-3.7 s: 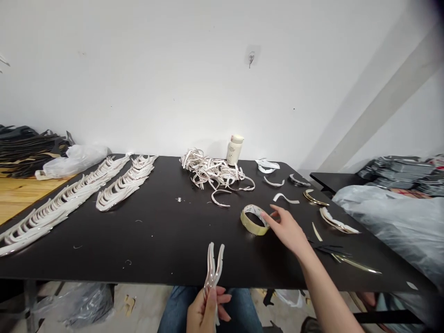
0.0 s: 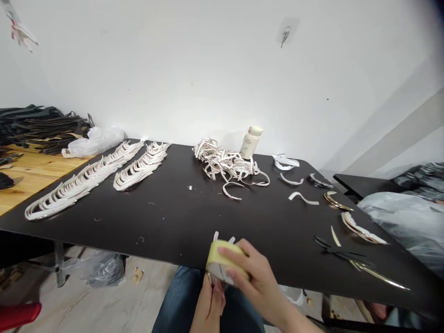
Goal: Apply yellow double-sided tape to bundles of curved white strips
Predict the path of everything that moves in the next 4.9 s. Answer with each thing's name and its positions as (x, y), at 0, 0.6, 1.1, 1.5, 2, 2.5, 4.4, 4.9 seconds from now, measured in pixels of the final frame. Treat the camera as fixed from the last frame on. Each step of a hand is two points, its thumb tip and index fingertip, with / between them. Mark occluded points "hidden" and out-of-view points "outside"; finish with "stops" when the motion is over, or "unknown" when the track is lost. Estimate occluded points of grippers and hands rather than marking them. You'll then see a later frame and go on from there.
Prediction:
yellow tape roll: (226, 262) (235, 262) (231, 261) (237, 252) (224, 253) (225, 250) (240, 227) (214, 255)
left hand: (221, 279)/(223, 271) (222, 278)/(227, 280) (222, 276)/(225, 276) (220, 275)/(223, 272) stops
right hand: (232, 265)/(221, 249) (230, 272)/(219, 262) (232, 265)/(221, 255) (234, 252)/(223, 244) (226, 256)/(215, 246) (223, 250)/(213, 242) (243, 219)/(231, 213) (213, 259)/(202, 252)

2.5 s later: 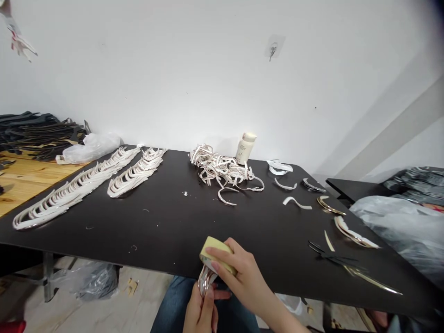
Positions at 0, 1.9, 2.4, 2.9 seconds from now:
bundle of curved white strips: (205, 279) hidden (203, 284) (212, 262)
yellow tape roll: (218, 257) (233, 233) (206, 263) (205, 274)
right hand: (216, 257)/(206, 249) (235, 225)/(224, 219) (205, 267)/(195, 260) (200, 286)/(188, 278)

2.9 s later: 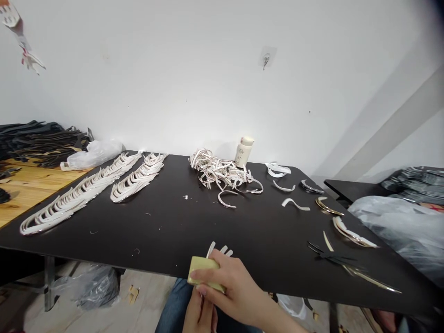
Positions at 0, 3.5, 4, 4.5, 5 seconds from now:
bundle of curved white strips: (214, 264) (204, 274) (204, 275) (203, 288) (197, 292)
yellow tape roll: (206, 275) (255, 233) (241, 235) (207, 266) (201, 271)
left hand: (209, 287)/(215, 289) (206, 281)/(213, 303) (206, 285)/(211, 305) (207, 288)/(215, 295) (202, 291)/(206, 295)
right hand: (202, 286)/(190, 279) (256, 222)/(261, 215) (245, 220)/(242, 216) (205, 275)/(196, 259) (200, 282)/(190, 265)

